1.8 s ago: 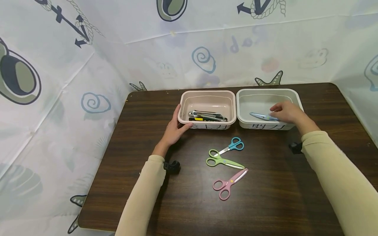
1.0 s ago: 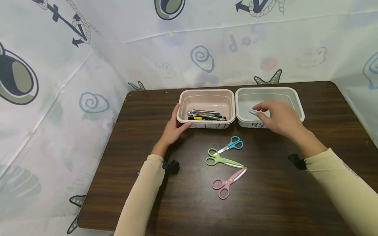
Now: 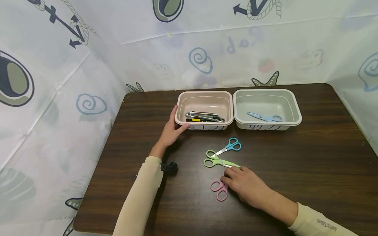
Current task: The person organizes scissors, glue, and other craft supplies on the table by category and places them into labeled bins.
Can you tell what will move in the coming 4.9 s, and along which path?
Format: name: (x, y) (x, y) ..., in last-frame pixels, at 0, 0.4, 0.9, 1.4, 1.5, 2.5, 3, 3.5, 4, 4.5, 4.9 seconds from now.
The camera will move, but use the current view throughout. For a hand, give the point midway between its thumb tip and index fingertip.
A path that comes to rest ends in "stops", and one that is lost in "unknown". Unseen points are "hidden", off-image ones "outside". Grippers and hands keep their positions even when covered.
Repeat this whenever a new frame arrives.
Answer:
pink scissors: (227, 184) (227, 185) (230, 188) (230, 176) (231, 173) (262, 119) (263, 114) (265, 108) (267, 108) (266, 110) (264, 112)
right hand: (222, 180) (225, 182) (228, 184) (231, 172) (232, 169) (258, 120) (260, 115) (262, 109) (265, 110) (263, 112) (261, 112)

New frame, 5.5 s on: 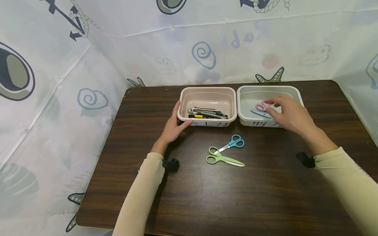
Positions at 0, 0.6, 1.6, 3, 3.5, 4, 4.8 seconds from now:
green scissors: (223, 158) (223, 158) (223, 160) (228, 162) (245, 137) (264, 110) (267, 114)
right hand: (259, 106) (224, 156) (221, 162) (227, 160) (245, 137) (262, 109) (264, 109)

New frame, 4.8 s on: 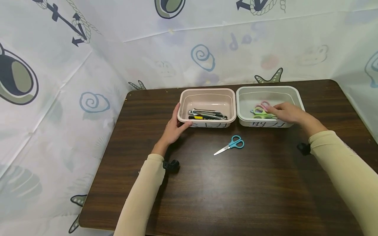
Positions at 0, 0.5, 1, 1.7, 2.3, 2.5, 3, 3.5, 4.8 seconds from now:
teal-handled scissors: (230, 145) (230, 145) (230, 145) (230, 145) (229, 147) (229, 148) (230, 154) (230, 166) (268, 109)
right hand: (264, 109) (262, 108) (260, 106) (226, 144) (222, 148) (222, 149) (224, 154) (226, 165) (261, 109)

